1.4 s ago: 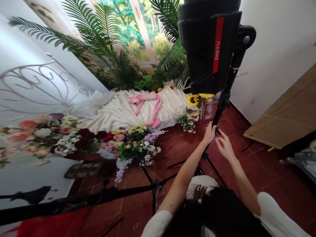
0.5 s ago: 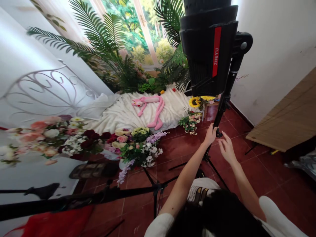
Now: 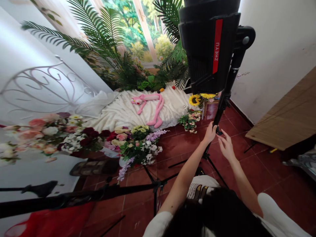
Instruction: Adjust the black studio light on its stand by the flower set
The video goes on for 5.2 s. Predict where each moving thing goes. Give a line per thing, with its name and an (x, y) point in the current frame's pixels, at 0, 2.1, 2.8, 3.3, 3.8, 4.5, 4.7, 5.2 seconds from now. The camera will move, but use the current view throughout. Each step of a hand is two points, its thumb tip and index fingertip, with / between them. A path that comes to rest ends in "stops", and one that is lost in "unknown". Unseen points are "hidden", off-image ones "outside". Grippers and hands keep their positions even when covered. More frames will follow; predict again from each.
black ZHEYU studio light on stand: (215, 53) (214, 54) (203, 149) stops
left hand: (216, 125)/(217, 123) (216, 125)/(217, 124) (188, 153)/(191, 153) (110, 197)/(119, 192) (80, 203)/(96, 188) (94, 195)/(99, 183) (94, 195)/(99, 183) (96, 193)/(100, 183)
right hand: (219, 140)/(216, 134) (220, 130)/(225, 133) (188, 154)/(191, 154) (148, 171)/(151, 168) (117, 178)/(116, 176) (98, 184)/(112, 184) (97, 183)/(113, 183) (103, 178)/(114, 177)

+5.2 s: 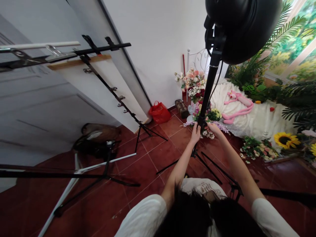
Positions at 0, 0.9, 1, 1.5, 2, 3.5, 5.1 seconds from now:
black round-reflector studio light on stand: (231, 34) (230, 37) (231, 37) (232, 36) (226, 28) (224, 17) (226, 16)
right hand: (203, 122)/(206, 127) (203, 122)/(204, 125) (204, 121)/(205, 126) (197, 126)/(199, 119) (194, 117)/(198, 119) (204, 125)/(201, 124) (207, 117)/(203, 123)

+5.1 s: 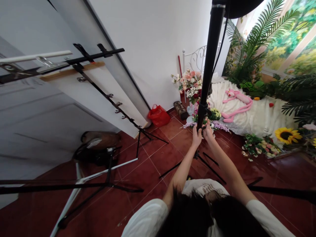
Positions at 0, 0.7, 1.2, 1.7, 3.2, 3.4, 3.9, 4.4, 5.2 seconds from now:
black ZHEYU studio light on stand: (294, 194) (294, 194) (294, 194) (294, 194) outside outside outside outside outside
black round-reflector studio light on stand: (218, 14) (217, 20) (214, 38) outside stops
left hand: (200, 129)/(200, 125) (200, 129)/(200, 125) (200, 129)/(199, 124) (203, 143)/(197, 139) outside outside outside outside outside
right hand: (206, 118)/(203, 125) (206, 121)/(205, 126) (218, 138)/(219, 139) (271, 176)/(272, 179) outside outside outside outside outside

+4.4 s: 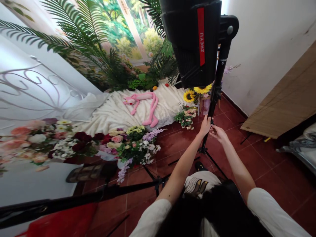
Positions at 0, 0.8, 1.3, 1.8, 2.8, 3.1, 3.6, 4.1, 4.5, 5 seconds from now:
black ZHEYU studio light on stand: (199, 46) (201, 49) (201, 48) (202, 51) (196, 81) (197, 84) (195, 82) stops
left hand: (210, 116)/(211, 118) (211, 118)/(211, 116) (210, 117)/(211, 118) (211, 117)/(211, 117) (212, 123)/(209, 116) (212, 119)/(211, 117) stops
right hand: (211, 124)/(212, 127) (205, 116)/(209, 114) (205, 98)/(209, 97) (206, 96)/(208, 94) (204, 116)/(208, 111) (211, 128)/(213, 120) (212, 135)/(212, 128) (216, 131)/(215, 125) (224, 128)/(221, 124) (215, 130)/(213, 125)

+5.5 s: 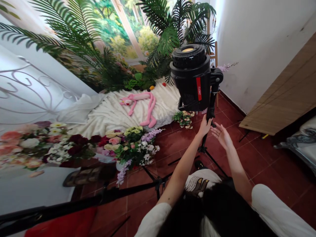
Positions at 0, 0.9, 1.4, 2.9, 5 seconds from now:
black ZHEYU studio light on stand: (195, 79) (195, 80) (187, 157) stops
left hand: (211, 117)/(210, 117) (211, 117)/(211, 116) (195, 136)/(197, 137) (87, 204)/(98, 189) (90, 200)/(98, 188)
right hand: (220, 125)/(214, 124) (212, 122)/(215, 129) (205, 133)/(204, 140) (103, 182)/(112, 187) unknown

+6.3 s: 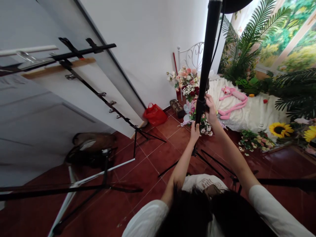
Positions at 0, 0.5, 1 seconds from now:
black round-reflector studio light on stand: (215, 13) (217, 6) (220, 31)
left hand: (197, 123)/(199, 123) (194, 120)/(198, 119) (191, 120)/(198, 118)
right hand: (202, 101)/(200, 94) (196, 98)/(200, 90) (195, 112)/(197, 107)

